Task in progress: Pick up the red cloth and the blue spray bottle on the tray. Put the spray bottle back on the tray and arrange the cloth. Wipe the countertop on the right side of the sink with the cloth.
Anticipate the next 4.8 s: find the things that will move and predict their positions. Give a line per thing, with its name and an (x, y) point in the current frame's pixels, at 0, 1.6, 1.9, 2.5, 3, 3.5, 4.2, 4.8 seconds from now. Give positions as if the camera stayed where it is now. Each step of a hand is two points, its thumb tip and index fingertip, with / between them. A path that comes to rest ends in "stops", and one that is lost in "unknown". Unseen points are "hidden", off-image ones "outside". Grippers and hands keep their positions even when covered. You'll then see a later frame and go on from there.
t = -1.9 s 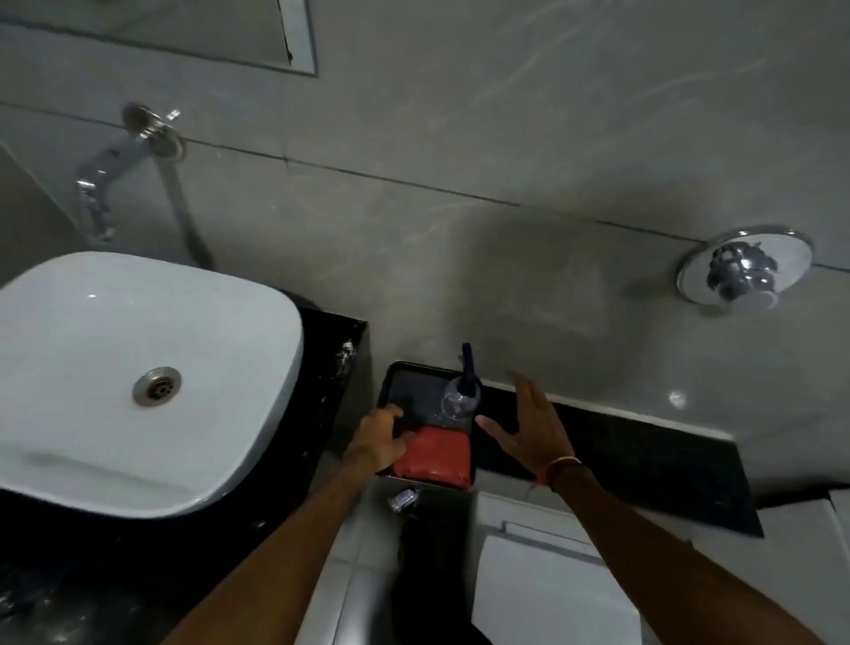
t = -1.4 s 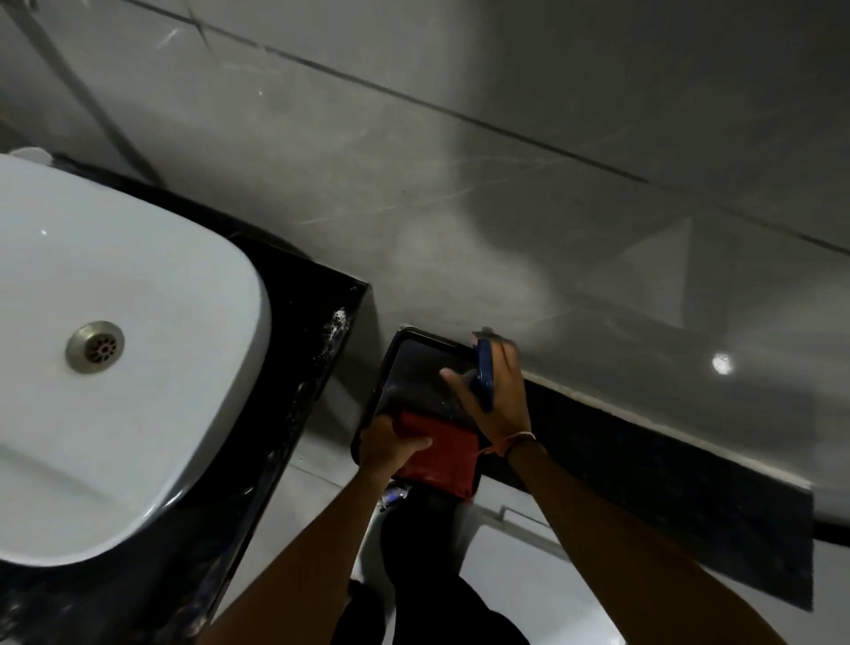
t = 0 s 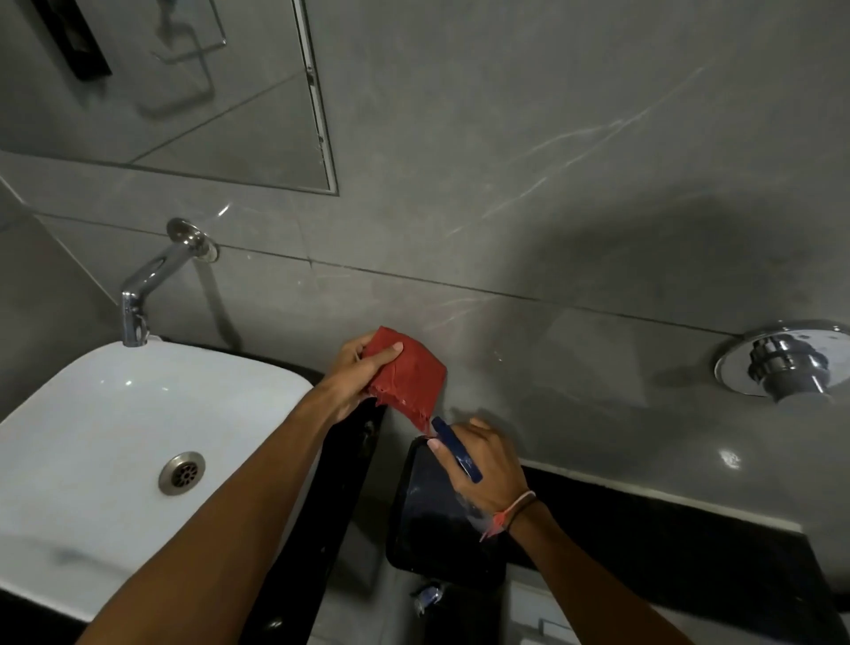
red cloth: (405, 376) (416, 463) (357, 405) (336, 501) (355, 423) (287, 622) (353, 438) outside
clear spray bottle with blue trigger: (458, 459) (499, 468) stops
left hand: (402, 343)/(405, 338) (224, 480)/(215, 465) (189, 550)/(189, 522) (190, 554)/(195, 523) (201, 568)/(205, 524) (198, 566)/(203, 508) (165, 573)/(190, 513) (128, 587)/(125, 528)
right hand: (434, 438)/(446, 446) (441, 432)/(406, 431) (355, 404)/(357, 379) (326, 517)/(324, 492) (351, 428)/(354, 408) (275, 640)/(267, 596) (350, 432)/(355, 416) outside

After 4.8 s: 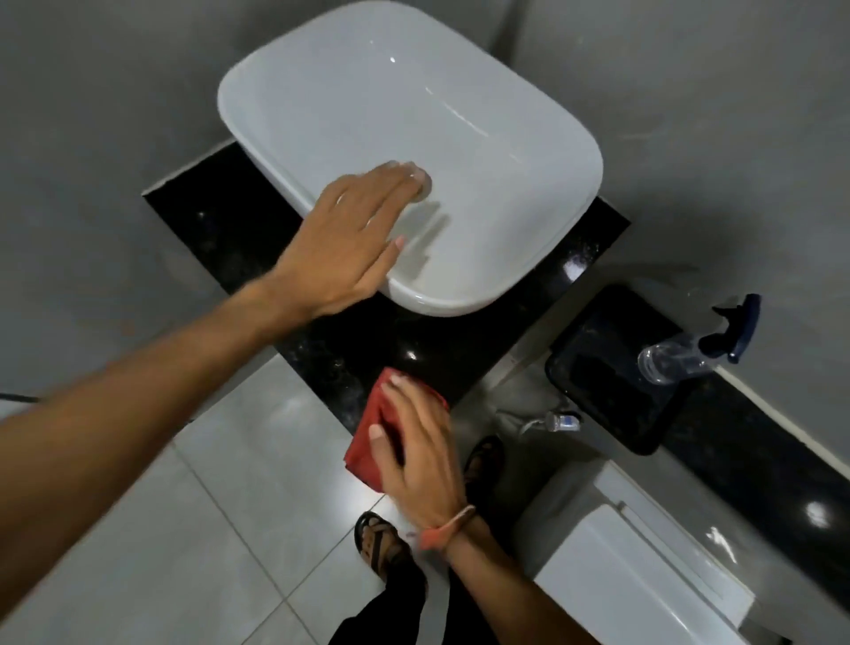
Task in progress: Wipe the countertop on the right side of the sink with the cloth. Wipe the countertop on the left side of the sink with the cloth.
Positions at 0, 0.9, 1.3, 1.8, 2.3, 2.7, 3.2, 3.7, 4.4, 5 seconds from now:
red cloth: (385, 428) (360, 368) (226, 228) (255, 257) (279, 255) (218, 185) hidden hidden (182, 215) (346, 382)
left hand: (397, 232)/(406, 176) (355, 386)/(381, 343) (223, 229)/(237, 202) (275, 277)/(278, 236) (282, 263)/(304, 233) (220, 183)/(231, 155) unknown
right hand: (384, 422)/(387, 381) (360, 293)/(363, 237) (333, 265)/(344, 215) (335, 262)/(348, 211) (333, 282)/(339, 220) (333, 263)/(351, 213) unknown

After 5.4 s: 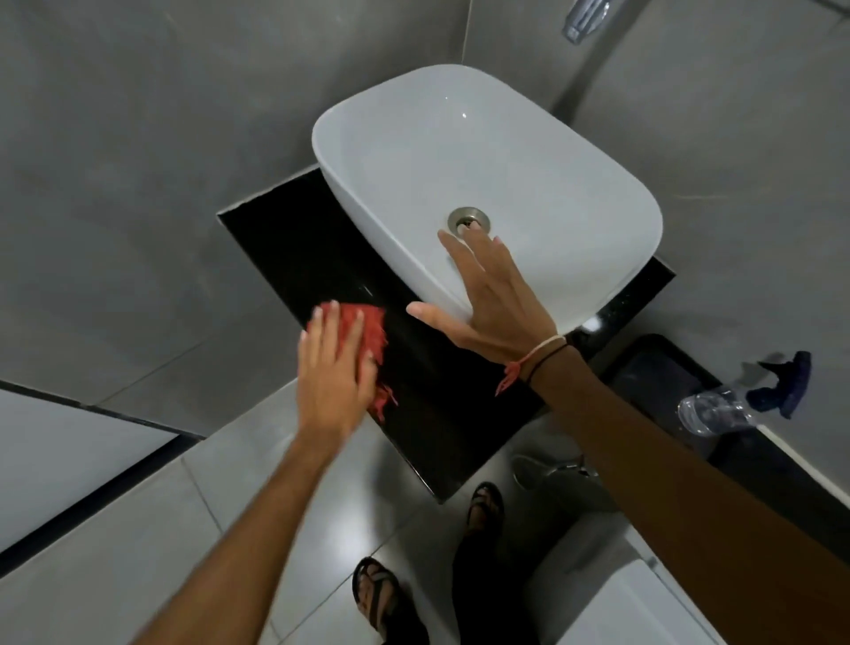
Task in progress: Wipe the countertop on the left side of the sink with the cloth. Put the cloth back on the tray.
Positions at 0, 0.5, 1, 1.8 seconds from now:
red cloth: (356, 343) (454, 450) (526, 438) (639, 432)
left hand: (363, 355)/(352, 315) (493, 509)/(466, 447) (525, 419)/(521, 366) (627, 443)/(640, 412)
right hand: (412, 306)/(448, 236) (412, 302)/(452, 228) (664, 350)/(656, 343) (651, 436)/(636, 419)

